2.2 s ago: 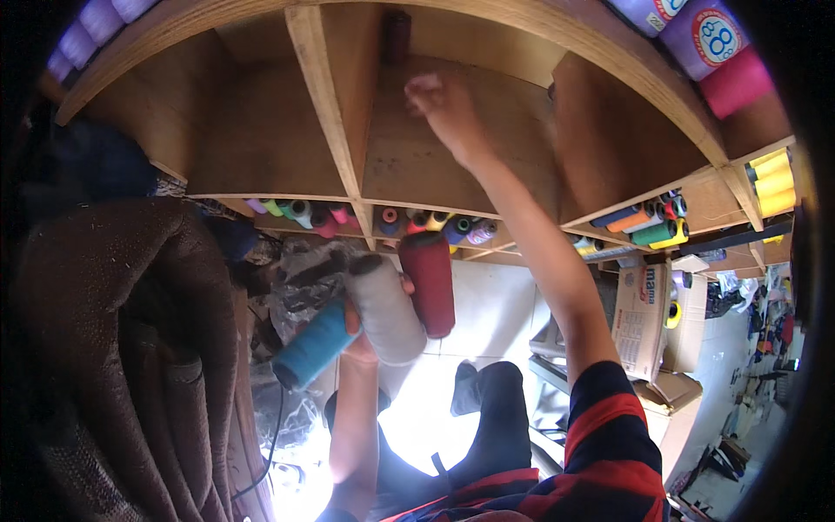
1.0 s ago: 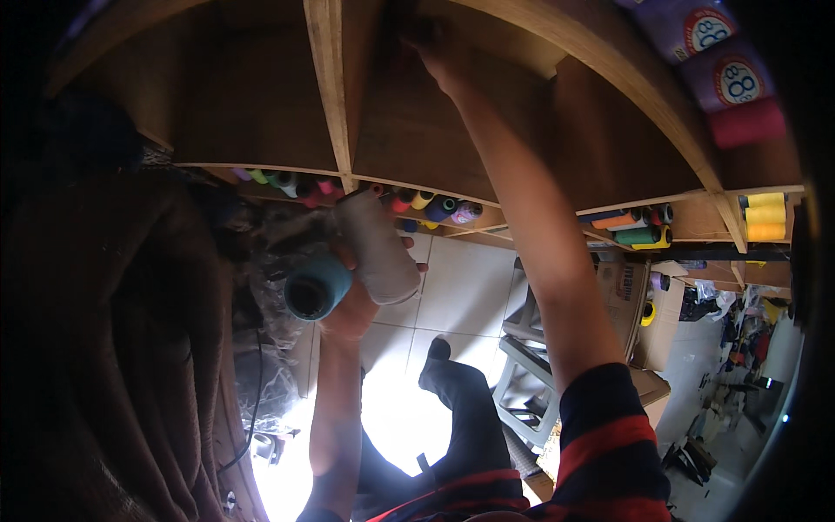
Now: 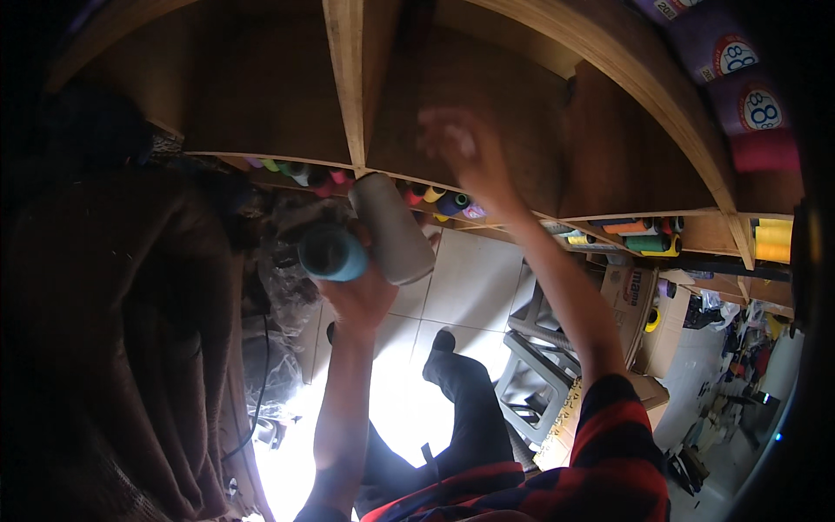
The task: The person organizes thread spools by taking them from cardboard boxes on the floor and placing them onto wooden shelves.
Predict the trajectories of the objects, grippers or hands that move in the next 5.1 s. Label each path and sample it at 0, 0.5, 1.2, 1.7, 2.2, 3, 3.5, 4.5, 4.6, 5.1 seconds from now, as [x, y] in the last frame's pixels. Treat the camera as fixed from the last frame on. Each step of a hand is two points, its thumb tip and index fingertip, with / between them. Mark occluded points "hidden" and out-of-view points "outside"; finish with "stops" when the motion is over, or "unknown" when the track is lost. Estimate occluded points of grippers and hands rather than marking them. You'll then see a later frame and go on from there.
light grey thread spool: [391, 228] [465, 201] [478, 25] [462, 24] hidden hidden hidden hidden hidden hidden
turquoise thread spool: [333, 253] [421, 265] [376, 249] [377, 252] [415, 185] [464, 77] [444, 45] hidden hidden hidden
left hand: [302, 254]/[368, 210] [375, 259]/[415, 216] [362, 275]/[366, 244] [368, 278]/[365, 244] [403, 219]/[407, 181] [465, 151]/[455, 121] [439, 175]/[439, 155] [459, 422]/[463, 423] [462, 428]/[464, 430] [643, 449]/[640, 447]
right hand: [427, 139]/[427, 116] [458, 234]/[467, 176] [467, 17]/[483, 8] [459, 10]/[473, 3] [455, 166]/[452, 138] [465, 83]/[482, 66] [462, 30]/[472, 17] [573, 423]/[578, 415] [567, 455]/[571, 449] [552, 503]/[551, 497]

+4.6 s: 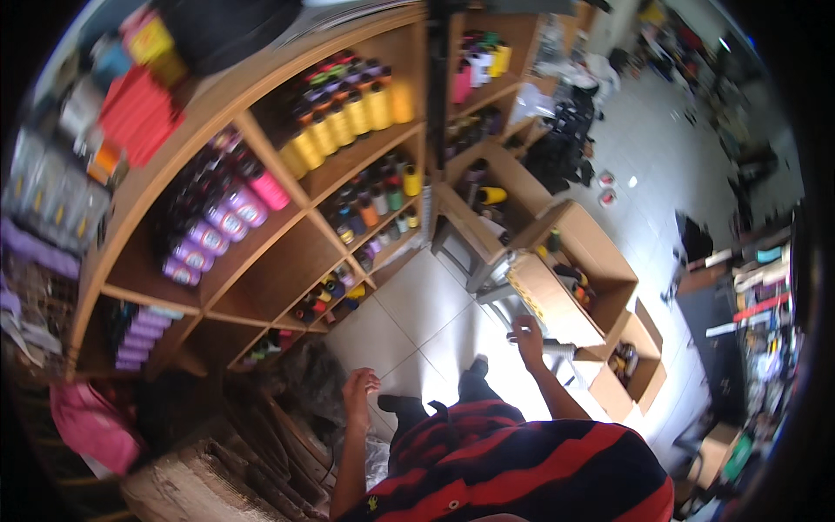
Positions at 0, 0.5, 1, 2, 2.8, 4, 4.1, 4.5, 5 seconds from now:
yellow thread spool: [492, 196] [492, 196] [492, 196] [492, 196] hidden [562, 278] [563, 281] [565, 286] [566, 278]
white thread spool with black label: hidden [494, 227] [494, 227] [494, 227] [494, 227] [494, 227] [494, 227] [507, 224] [532, 198]
left hand: [365, 373]/[372, 374] [503, 275]/[506, 276] [514, 219]/[518, 231] [495, 215]/[485, 214] [506, 241]/[513, 229] [477, 252]/[494, 248] [477, 253]/[494, 248] [486, 242]/[505, 230] [518, 217]/[511, 201]
right hand: [515, 325]/[517, 319] [586, 354]/[584, 351] [624, 336]/[620, 333] [600, 318]/[598, 321] [571, 292]/[566, 296] [575, 265]/[569, 269] [577, 269]/[570, 274] [578, 273]/[573, 279] [580, 260]/[569, 260]

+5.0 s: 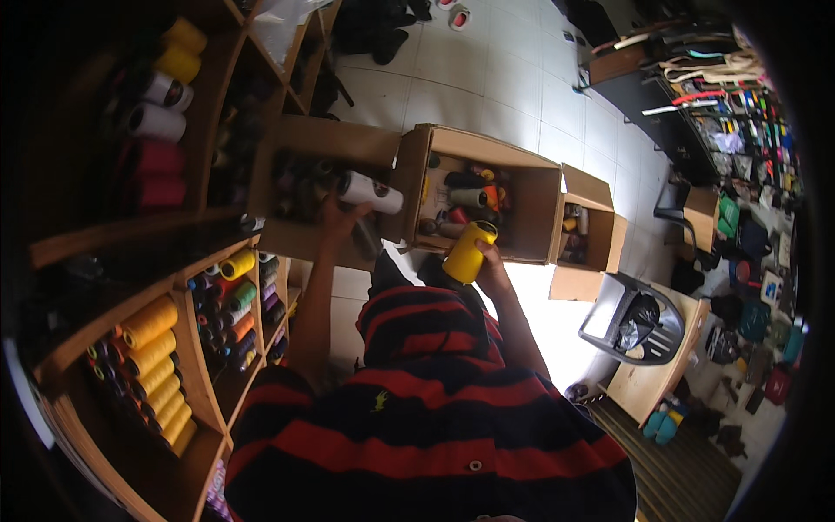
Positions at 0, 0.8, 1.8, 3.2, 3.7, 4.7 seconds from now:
yellow thread spool: [470, 252] [435, 280] [284, 390] [183, 376] [186, 379] hidden
white thread spool with black label: [370, 193] [433, 443] [300, 492] [275, 449] [250, 433] [207, 401]
dark grey wrapped thread spool: [367, 238] [421, 401] [335, 460] [302, 430] [300, 430] [295, 429]
left hand: [369, 206]/[347, 178] [400, 391]/[385, 353] [309, 462]/[292, 452] [283, 434]/[267, 430] unknown
right hand: [477, 244]/[463, 231] [457, 326]/[417, 321] [282, 424]/[265, 414] [184, 388]/[171, 388] [184, 386]/[170, 383] [211, 402]/[200, 399]

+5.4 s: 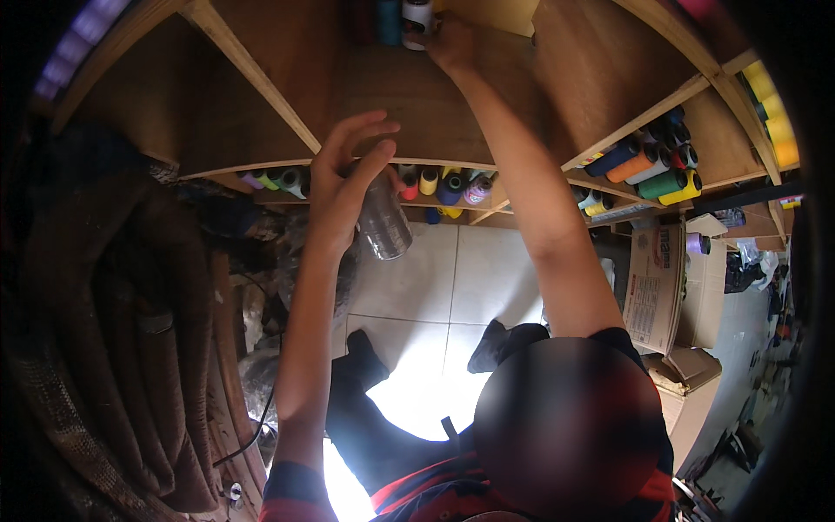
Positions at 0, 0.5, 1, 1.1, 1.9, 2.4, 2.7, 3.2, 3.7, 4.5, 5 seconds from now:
yellow thread spool: hidden [435, 7] [435, 7] [435, 7] [435, 7] [443, 13] [432, 8] [487, 31] [476, 45] [412, 24] [419, 21]
dark grey wrapped thread spool: [381, 215] [442, 148] [475, 31] [473, 20] [464, 8] hidden hidden hidden hidden hidden [454, 12]
left hand: [393, 145]/[385, 118] [448, 75]/[438, 63] [405, 111]/[403, 99] [410, 114]/[408, 103] [410, 113]/[413, 104] [419, 85]/[410, 70] [415, 31]/[409, 5] [422, 23]/outside [405, 5]/outside [408, 112]/[397, 96] [407, 102]/[396, 86]
right hand: [413, 33]/[435, 17] [446, 191]/[456, 139] [455, 58]/[480, 46] [453, 47]/[476, 34] [448, 0]/outside outside outside [484, 23]/[505, 5] [470, 45]/[486, 24] [409, 32]/outside [413, 45]/[438, 28]

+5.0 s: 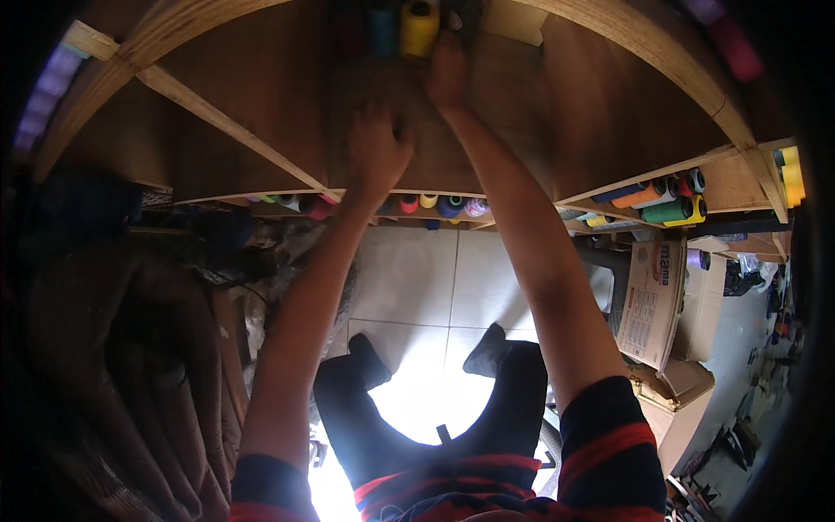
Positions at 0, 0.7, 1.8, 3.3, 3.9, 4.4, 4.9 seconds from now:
turquoise thread spool: [382, 30] [374, 54] [443, 46] [433, 30] stops
yellow thread spool: [419, 27] [409, 35] [396, 30] stops
left hand: [406, 121]/[394, 103] [392, 59]/[368, 35] [397, 71]/[388, 54] [410, 94]/[390, 66] [456, 288]/[476, 309] unknown
right hand: [412, 55]/[439, 36] [411, 59]/[417, 37] [423, 59]/[445, 38] [458, 37]/[475, 23] [555, 309]/[563, 270] outside/[630, 510] outside

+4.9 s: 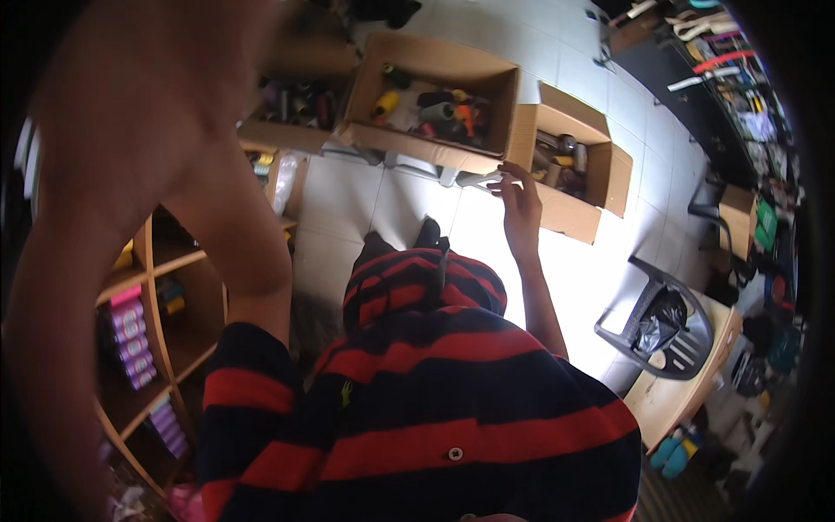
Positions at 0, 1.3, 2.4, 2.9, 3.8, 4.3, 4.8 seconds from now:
maroon thread spool with yellow label: hidden hidden [454, 93] [455, 90] [357, 221] [269, 361] [296, 423]
maroon thread spool with yellow label: hidden hidden [511, 140] [532, 133] [437, 167] [301, 296] [277, 377]
right hand: [507, 183]/[508, 168] [467, 122]/[470, 122] [498, 132]/[516, 134] [554, 122]/[531, 113] [435, 131]/[417, 159] [276, 258]/[281, 295] [252, 372]/[268, 379]

